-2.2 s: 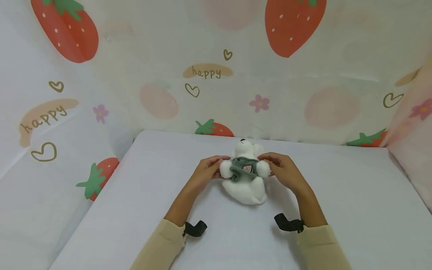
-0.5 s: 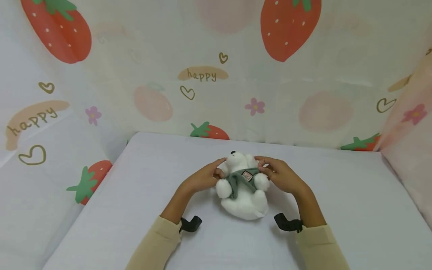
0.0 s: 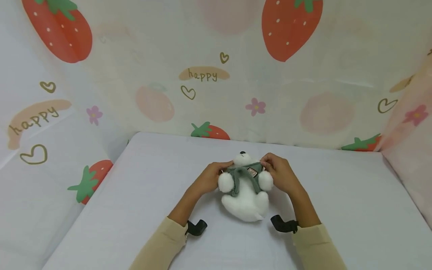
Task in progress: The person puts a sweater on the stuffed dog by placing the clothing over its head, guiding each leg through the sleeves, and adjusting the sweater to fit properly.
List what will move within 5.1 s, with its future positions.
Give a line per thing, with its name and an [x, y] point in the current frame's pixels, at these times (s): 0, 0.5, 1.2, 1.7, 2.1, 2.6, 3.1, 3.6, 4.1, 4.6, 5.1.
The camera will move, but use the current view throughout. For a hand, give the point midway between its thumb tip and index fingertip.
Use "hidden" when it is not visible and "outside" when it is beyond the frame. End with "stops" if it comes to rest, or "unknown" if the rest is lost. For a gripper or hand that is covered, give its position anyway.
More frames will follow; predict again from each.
small green sweater with badge: [245, 175] [249, 179] [248, 180] [248, 179] [246, 179] [244, 179] [246, 182] [249, 180] [251, 180] stops
left hand: [227, 166] [231, 173] [229, 168] [230, 170] [229, 171] [223, 172] [234, 182] [239, 185] [236, 195] [238, 191] [236, 188]
right hand: [255, 163] [253, 176] [259, 176] [257, 171] [256, 173] [254, 164] [246, 180] [251, 190] [254, 192] [254, 194] [256, 195]

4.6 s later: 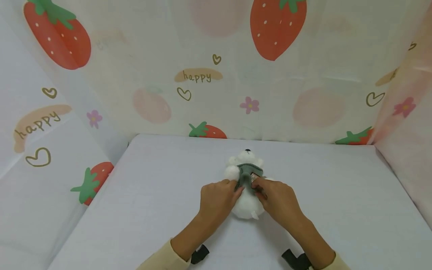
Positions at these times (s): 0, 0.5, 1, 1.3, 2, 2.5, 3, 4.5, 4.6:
white stuffed dog: [247, 185] [247, 184] [248, 185] [247, 185] [246, 185] [247, 184] [247, 184] [240, 184] [235, 185]
small green sweater with badge: [248, 175] [248, 176] [249, 182] [249, 182] [249, 182] [250, 181] [249, 182] [240, 176] [235, 176]
left hand: [234, 187] [232, 184] [219, 185] [216, 192] [223, 186] [224, 183] [223, 178] [222, 166] [221, 167]
right hand: [250, 189] [251, 190] [260, 193] [261, 195] [258, 181] [259, 179] [257, 180] [245, 166] [248, 169]

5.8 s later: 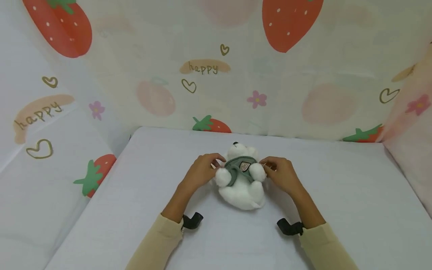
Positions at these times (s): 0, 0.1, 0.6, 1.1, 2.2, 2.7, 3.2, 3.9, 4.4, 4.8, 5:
white stuffed dog: [240, 176] [241, 177] [240, 178] [242, 178] [240, 177] [241, 175] [244, 164] [244, 181] [245, 181] [243, 184] [243, 186]
small green sweater with badge: [240, 168] [240, 168] [235, 166] [237, 172] [238, 171] [241, 172] [243, 179] hidden hidden [253, 166] [254, 168]
left hand: [220, 164] [223, 161] [233, 173] [228, 183] [225, 172] [230, 166] [234, 157] [229, 164] [242, 173] [238, 177] [236, 179]
right hand: [255, 162] [256, 158] [241, 171] [249, 166] [256, 165] [249, 169] [246, 163] [252, 161] [248, 161] [250, 158] [253, 158]

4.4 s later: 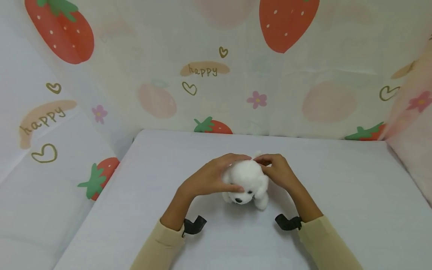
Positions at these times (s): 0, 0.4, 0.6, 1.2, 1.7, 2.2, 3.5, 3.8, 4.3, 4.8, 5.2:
left hand: [243, 173] [239, 178] [237, 180] [238, 178] [237, 177] [232, 163] [216, 178] [220, 174] [235, 179] stops
right hand: [249, 162] [251, 158] [254, 158] [258, 167] [261, 171] [255, 161] [263, 174] [259, 167] [247, 168] stops

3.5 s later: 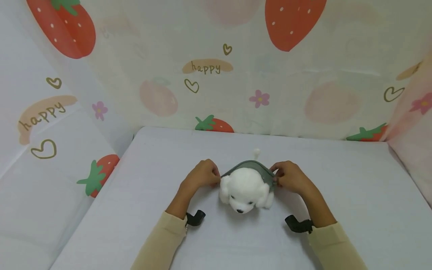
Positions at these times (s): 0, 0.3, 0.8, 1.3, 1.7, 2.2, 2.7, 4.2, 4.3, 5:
left hand: [217, 177] [221, 173] [237, 178] [239, 181] [238, 179] [231, 178] [234, 185] [234, 180] [236, 176] [238, 178]
right hand: [264, 174] [261, 166] [249, 168] [249, 168] [249, 170] [265, 169] [256, 184] [260, 191] [259, 191] [262, 187]

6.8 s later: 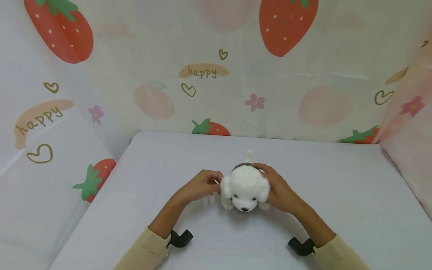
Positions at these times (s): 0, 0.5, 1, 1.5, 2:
left hand: [222, 181] [230, 170] [223, 168] [225, 175] [233, 188]
right hand: [246, 180] [253, 169] [257, 175] [257, 179] [250, 183]

